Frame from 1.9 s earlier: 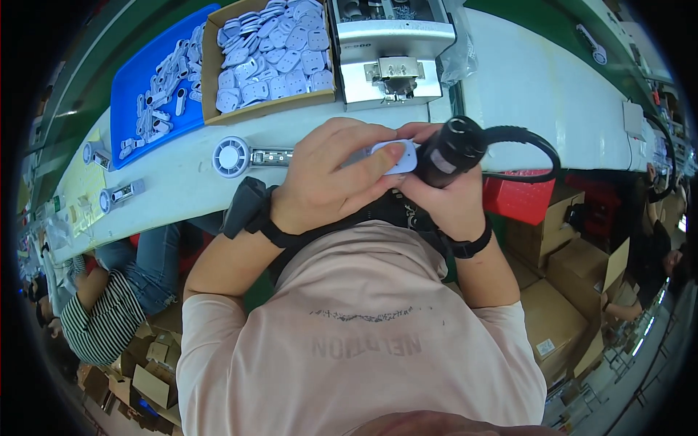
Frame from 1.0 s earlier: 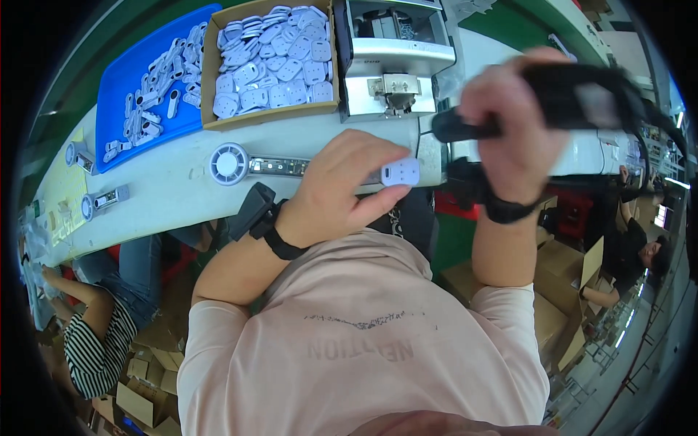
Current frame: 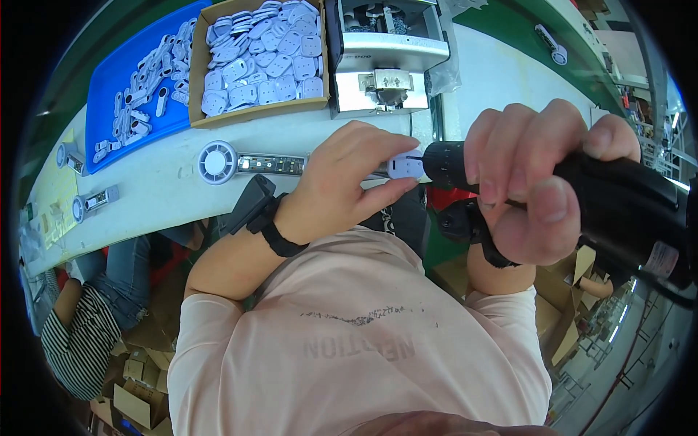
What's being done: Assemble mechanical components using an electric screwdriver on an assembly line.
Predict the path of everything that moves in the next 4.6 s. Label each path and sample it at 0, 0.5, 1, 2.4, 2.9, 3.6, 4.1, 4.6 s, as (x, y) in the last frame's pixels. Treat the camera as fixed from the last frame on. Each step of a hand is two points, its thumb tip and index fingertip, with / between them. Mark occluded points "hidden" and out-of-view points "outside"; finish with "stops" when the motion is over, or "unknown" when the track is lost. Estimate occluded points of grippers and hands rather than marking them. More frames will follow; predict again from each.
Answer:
black electric screwdriver: (573, 194) (474, 55) (589, 219) (460, 60) (581, 196) (570, 197) (550, 179) (470, 148)
lavender handheld fan: (389, 168) (380, 171) (389, 167) (363, 178) (366, 176) (374, 179) (229, 212) (194, 151)
left hand: (409, 181)/(412, 149) (401, 186)/(397, 154) (406, 180)/(407, 151) (384, 189)/(387, 161) (383, 186)/(385, 152) (395, 193)/(397, 153) (251, 220)/(234, 185) (195, 166)/(180, 142)
right hand: (559, 191)/(605, 124) (402, 65)/(425, 33) (604, 240)/(649, 177) (400, 76)/(420, 49) (585, 203)/(620, 136) (546, 195)/(580, 124) (557, 189)/(569, 149) (437, 148)/(448, 127)

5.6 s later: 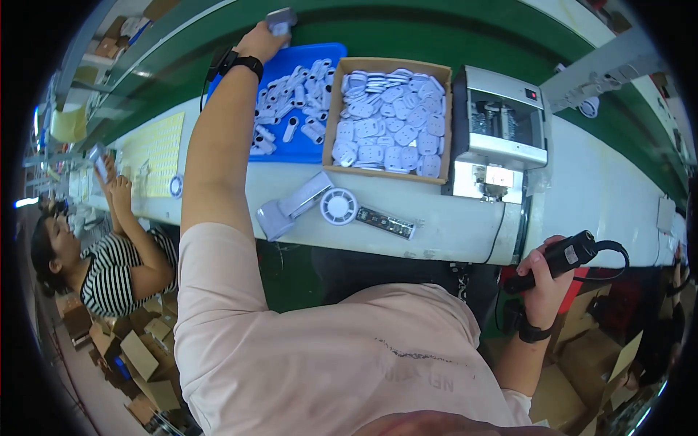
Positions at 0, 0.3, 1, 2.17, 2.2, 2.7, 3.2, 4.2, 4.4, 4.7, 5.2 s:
black electric screwdriver: (556, 259) (557, 256) (536, 249) (504, 228) (504, 228) (501, 228) (502, 226) (601, 220) (572, 175) (603, 259) (600, 300)
lavender handheld fan: (279, 22) (267, 7) (297, 65) (470, 237) (470, 237) (475, 243) (485, 246) (468, 256) stops
small lavender plastic end cap: hidden hidden hidden hidden hidden (461, 214) (464, 228) (472, 244) (470, 246) (474, 241) (478, 247)
left hand: (284, 37)/(262, 25) (271, 27)/(253, 12) (284, 78)/(293, 56) (361, 129)/(364, 117) (361, 129)/(364, 117) (453, 238)/(457, 204) (456, 246)/(474, 229) (465, 257)/(477, 244) (466, 260)/(476, 247) (472, 255)/(479, 231) (477, 260)/(485, 235)
right hand: (535, 253)/(547, 240) (537, 247)/(548, 235) (501, 253)/(518, 235) (468, 249)/(482, 217) (468, 248)/(482, 216) (463, 249)/(479, 213) (465, 249)/(483, 210) (551, 197)/(576, 174) (516, 166)/(534, 148) (570, 232)/(599, 208) (586, 282)/(617, 217)

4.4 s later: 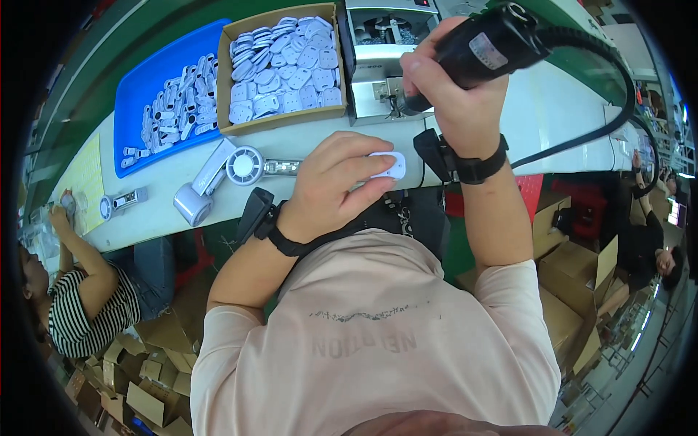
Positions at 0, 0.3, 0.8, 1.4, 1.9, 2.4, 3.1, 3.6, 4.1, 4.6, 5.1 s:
black electric screwdriver: (478, 57) (542, 126) (545, 129) (535, 115) (554, 160) (478, 58) (561, 165) (547, 185) (474, 55) (579, 180) (557, 151)
lavender handheld fan: (371, 170) (373, 165) (380, 169) (381, 167) (395, 173) (371, 164) (377, 165) (381, 163) (379, 169) (380, 166) (386, 165)
small lavender plastic end cap: (387, 165) (390, 159) (397, 164) (398, 161) (410, 170) (388, 157) (396, 157) (400, 158) (395, 164) (397, 159) (403, 160)
left hand: (389, 182)/(392, 163) (393, 175)/(391, 145) (401, 178)/(398, 148) (404, 175)/(400, 145) (416, 186)/(412, 158) (390, 181)/(386, 152) (399, 175)/(402, 143) (405, 180)/(410, 155) (395, 182)/(398, 148) (400, 181)/(403, 146) (404, 180)/(407, 145)
right hand: (410, 65)/(423, 41) (488, 106)/(514, 70) (512, 111)/(508, 14) (505, 118)/(509, 26) (523, 155)/(551, 95) (410, 68)/(425, 49) (521, 155)/(540, 71) (487, 186)/(531, 113) (423, 62)/(442, 34) (598, 183)/(610, 119) (519, 145)/(537, 80)

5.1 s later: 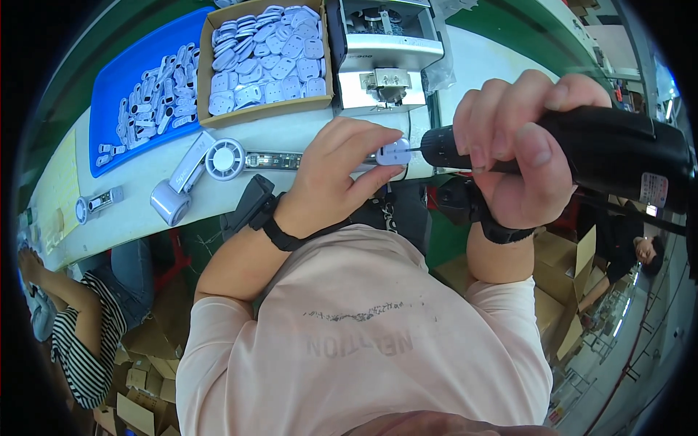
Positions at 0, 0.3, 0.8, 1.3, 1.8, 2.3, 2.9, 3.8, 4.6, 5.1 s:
black electric screwdriver: (567, 150) (574, 185) (587, 195) (526, 170) (515, 179) (508, 183) (472, 162) (442, 147) (437, 134) (430, 131)
lavender handheld fan: (377, 157) (380, 161) (428, 134) (471, 114) stops
lavender handheld fan: (227, 2) (227, 2) (227, 2) (227, 2) (191, 5) outside (402, 185) (395, 156) (452, 158) (453, 149)
small lavender plastic end cap: hidden hidden hidden hidden hidden hidden hidden (225, 85) (382, 122) (390, 139)
left hand: (394, 172)/(400, 137) (398, 177)/(402, 139) (454, 188)/(473, 180) (460, 176)/(475, 158) outside/(164, 0) outside (381, 199)/(393, 172) (219, 88)/(224, 79) (368, 142)/(381, 130) (375, 154)/(400, 143)
right hand: (531, 142)/(553, 82) (543, 181)/(564, 124) (574, 184)/(587, 161) (514, 159)/(523, 149) (491, 172)/(502, 157) (479, 178)/(491, 160) (428, 173)/(450, 136) (399, 162)/(414, 132) (395, 162)/(403, 120) (391, 164)/(398, 121)

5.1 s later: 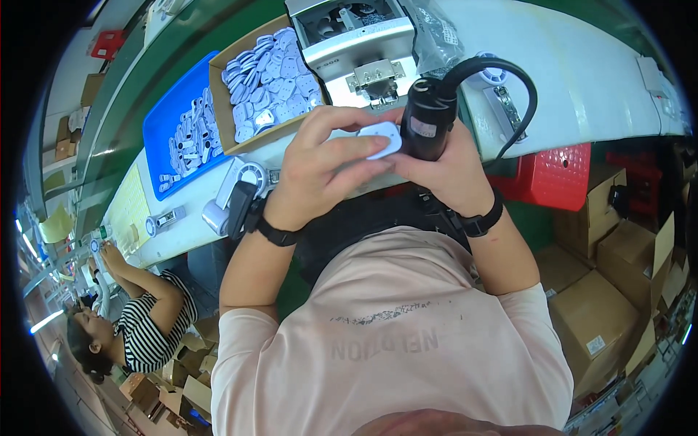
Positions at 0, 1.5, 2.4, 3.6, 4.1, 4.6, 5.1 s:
black electric screwdriver: (428, 120) (394, 52) (366, 107) (480, 179) (416, 151) (483, 191) (464, 187)
lavender handheld fan: (373, 146) (360, 168) (375, 161) (376, 168) (379, 160) stops
small lavender plastic end cap: (378, 140) (374, 161) (387, 153) (389, 162) (391, 153) stops
left hand: (370, 157)/(386, 142) (384, 182)/(372, 145) (395, 167)/(388, 133) (398, 183)/(385, 145) (402, 178)/(395, 157) (396, 172)/(392, 152) (397, 170)/(394, 151)
right hand: (387, 164)/(392, 117) (368, 77)/(371, 36) (371, 118)/outside (529, 213)/(506, 8) (429, 184)/(391, 30) (528, 249)/(537, 92) (496, 201)/(485, 40)

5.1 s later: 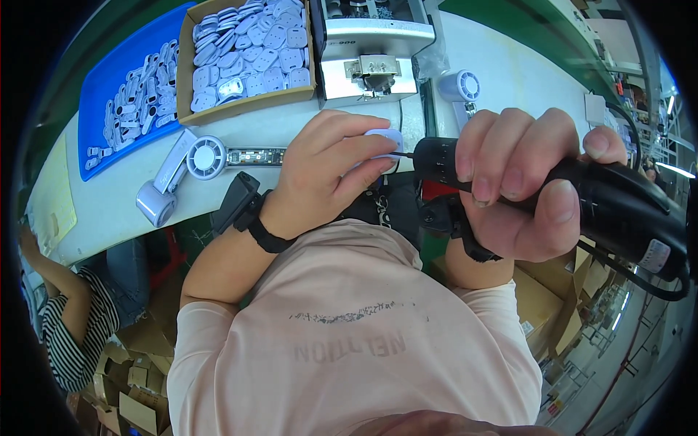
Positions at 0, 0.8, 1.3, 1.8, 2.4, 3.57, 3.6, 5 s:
black electric screwdriver: (562, 196) (555, 164) (566, 126) (484, 41) (588, 190) (572, 125) (570, 125) (512, 187)
lavender handheld fan: (369, 149) (367, 142) (372, 157) (366, 154) (368, 155) (377, 146) (376, 144) (447, 143)
left hand: (385, 164)/(393, 144) (383, 158)/(388, 137) (385, 173)/(393, 152) (384, 176)/(393, 156) (387, 169)/(395, 138) (393, 159)/(405, 134) (393, 158)/(406, 133) (431, 149)/(457, 141)
right hand: (570, 206)/(614, 136) (565, 172)/(603, 102) (555, 102)/(570, 34) (415, 41)/(448, 7) (595, 181)/(639, 119) (547, 125)/(587, 50) (546, 126)/(588, 53) (497, 182)/(502, 177)

